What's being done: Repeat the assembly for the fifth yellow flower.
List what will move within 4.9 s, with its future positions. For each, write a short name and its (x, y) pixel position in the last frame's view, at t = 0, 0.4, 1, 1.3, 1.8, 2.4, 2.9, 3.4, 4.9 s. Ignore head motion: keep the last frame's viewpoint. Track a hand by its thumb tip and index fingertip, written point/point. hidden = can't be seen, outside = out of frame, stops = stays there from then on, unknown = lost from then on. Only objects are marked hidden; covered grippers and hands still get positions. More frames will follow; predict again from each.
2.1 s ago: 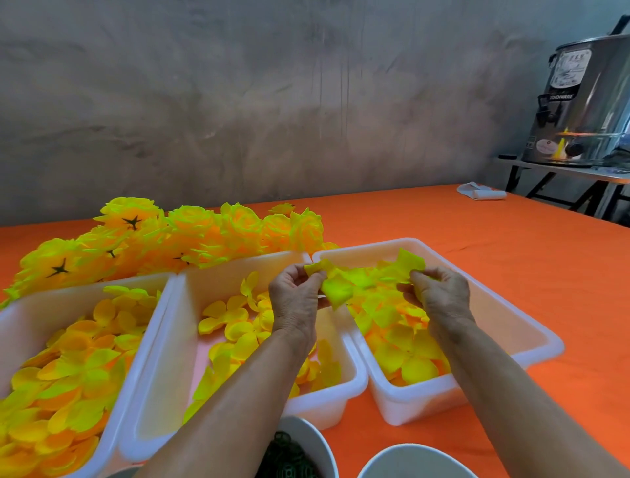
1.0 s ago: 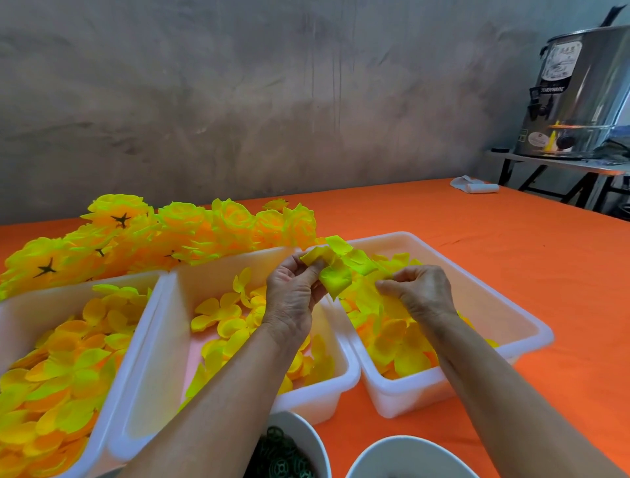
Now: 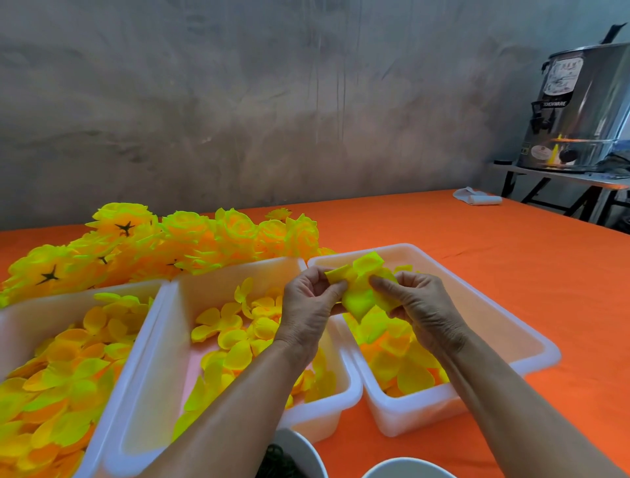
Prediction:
yellow fabric petal layer: (360, 282) (371, 284) (363, 285) (347, 284) (294, 270) (345, 280) (352, 284) hidden hidden
yellow fabric petal layer: hidden hidden hidden (366, 286) (399, 280) hidden hidden hidden hidden
left hand: (349, 282)/(347, 273) (382, 300)/(361, 286) (342, 271)/(341, 273) (325, 278)/(315, 278) (305, 271)/(306, 264) (332, 269)/(335, 266) (344, 273)/(340, 279) (301, 244)/(304, 253) outside
right hand: (368, 280)/(383, 289) (365, 278)/(391, 289) (369, 277)/(394, 283) (370, 288)/(399, 290) (405, 273)/(418, 281) (411, 264)/(417, 259) (363, 291)/(369, 288) (377, 313)/(375, 298) (191, 444)/(188, 461)

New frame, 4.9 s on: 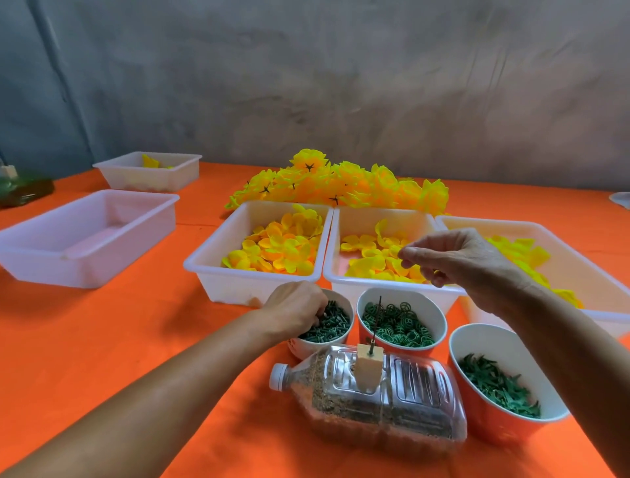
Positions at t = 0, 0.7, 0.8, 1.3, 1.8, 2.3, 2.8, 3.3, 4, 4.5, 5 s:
small green plastic stem tube: hidden (322, 300) (339, 282) (377, 242) (391, 255) (386, 283) (380, 291) (379, 293) (373, 334) (373, 340) (371, 339)
left hand: (315, 311)/(320, 305) (316, 304)/(323, 295) (336, 290)/(338, 284) (375, 248)/(369, 238) (380, 258)/(376, 240) (404, 307)/(388, 305) (390, 303)/(385, 304) (391, 299)/(384, 300) (369, 316)/(377, 317) (285, 249)/(292, 249) (268, 247)/(262, 242)
right hand: (401, 252)/(398, 259) (396, 253)/(393, 259) (394, 256)/(392, 256) (382, 248)/(371, 241) (396, 256)/(388, 260) (390, 280)/(383, 282) (384, 289)/(379, 292) (372, 290)/(375, 293) (370, 330)/(372, 338) (367, 342)/(369, 350) (366, 346)/(362, 338)

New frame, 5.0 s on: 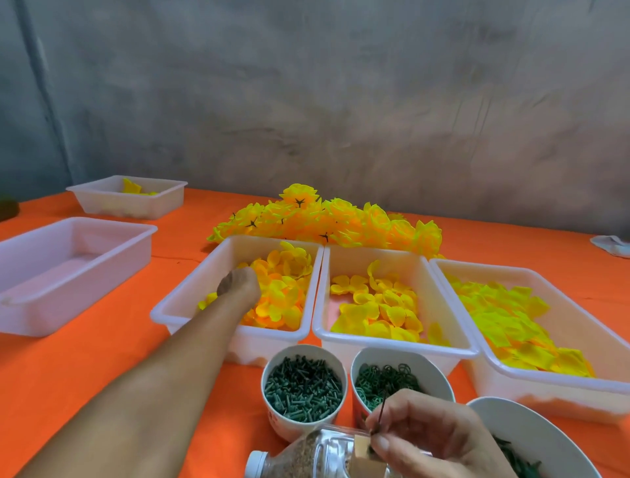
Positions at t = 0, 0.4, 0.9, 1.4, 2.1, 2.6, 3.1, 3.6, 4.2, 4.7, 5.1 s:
yellow four-lobed petal piece: hidden hidden hidden (305, 264) (394, 310) (397, 332) (444, 364) (441, 380) (414, 356) (401, 359) (384, 349)
left hand: (251, 290)/(245, 283) (249, 294)/(247, 290) (277, 315)/(273, 312) (301, 261)/(301, 257) (380, 279)/(389, 291) (404, 314)/(398, 299) (400, 344)/(394, 356) (440, 371)/(435, 352) (395, 324)/(405, 334) (393, 321)/(393, 334) (381, 343)/(383, 352)
right hand: (368, 450)/(362, 437) (370, 454)/(359, 429) (369, 452)/(360, 436) (375, 425)/(368, 407) (411, 303)/(400, 302) (408, 351)/(402, 309) (481, 362)/(485, 383) (439, 366)/(470, 386) (423, 378)/(411, 354) (416, 343)/(377, 337) (387, 353)/(387, 352)

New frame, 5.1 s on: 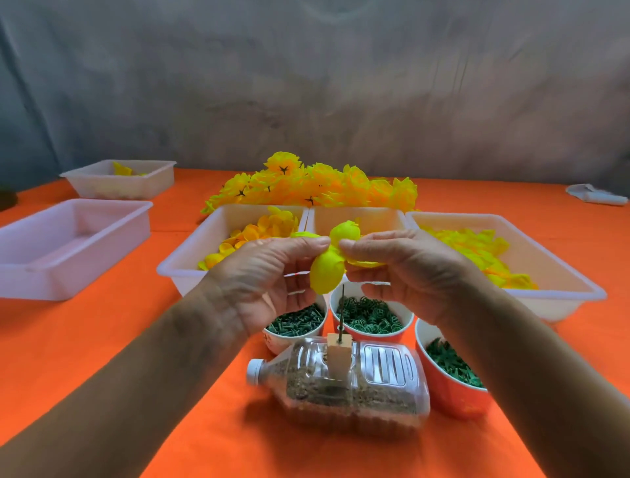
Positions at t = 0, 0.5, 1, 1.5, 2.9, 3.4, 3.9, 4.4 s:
yellow four-lobed petal piece: (336, 251) (339, 272) (341, 281) (345, 288) (338, 331) (339, 332) (350, 338) (347, 339)
left hand: (332, 246)/(334, 252) (340, 271)/(340, 279) (343, 286)/(344, 291) (346, 292)/(351, 296) (340, 327)/(338, 328) (342, 326)/(334, 327) (352, 326)/(347, 320) (352, 328)/(345, 328)
right hand: (337, 252)/(341, 257) (335, 274)/(341, 274) (335, 283)/(337, 280) (339, 289)/(340, 284) (339, 329)/(343, 328) (340, 333)/(345, 329) (345, 334)/(354, 320) (361, 303)/(352, 296)

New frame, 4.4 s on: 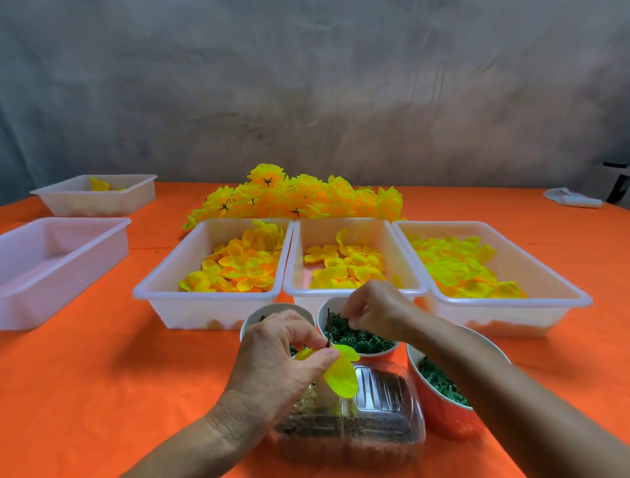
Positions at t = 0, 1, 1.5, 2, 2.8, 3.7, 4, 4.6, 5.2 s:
green plastic ring spacer: hidden hidden (358, 297) (356, 301) (364, 309) (324, 311) (327, 312) (326, 338) (328, 348)
left hand: (340, 351)/(332, 353) (340, 349)/(331, 357) (342, 347)/(331, 355) (340, 348)/(329, 356) (341, 349)/(332, 356) (342, 341)/(336, 350) (341, 342)/(336, 352) (327, 348)/(325, 332) (328, 343)/(328, 341)
right hand: (350, 320)/(340, 312) (345, 325)/(348, 326) (360, 303)/(352, 292) (354, 308)/(350, 297) (353, 322)/(356, 306) (326, 330)/(323, 306) (328, 329)/(326, 304) (325, 352)/(320, 326) (321, 350)/(320, 335)

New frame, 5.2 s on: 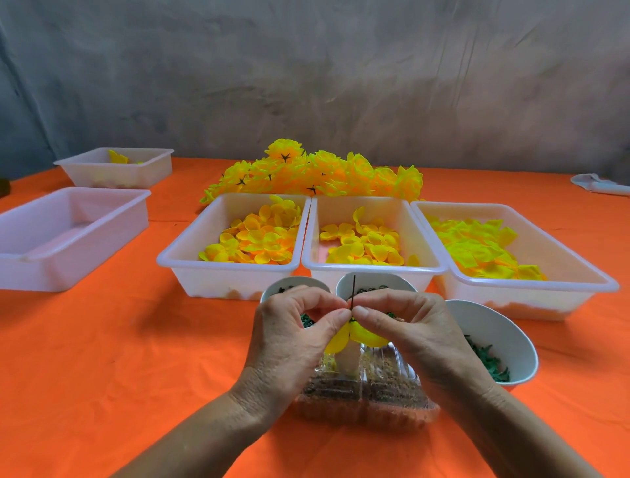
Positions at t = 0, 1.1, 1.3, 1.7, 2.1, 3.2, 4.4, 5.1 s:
yellow four-lobed petal piece: hidden hidden hidden hidden hidden (369, 217) (353, 244) (356, 270)
left hand: (351, 312)/(352, 310) (359, 316)/(352, 315) (360, 318)/(351, 321) (360, 322)/(355, 317) (355, 318)/(349, 320) (358, 321)/(356, 319) (344, 248)/(338, 242) (347, 277)/(339, 270)
right hand: (346, 316)/(345, 302) (354, 325)/(353, 323) (354, 326)/(350, 324) (368, 295)/(365, 291) (345, 242)/(346, 233) (372, 210)/(375, 205) (356, 253)/(359, 243) (353, 283)/(361, 272)

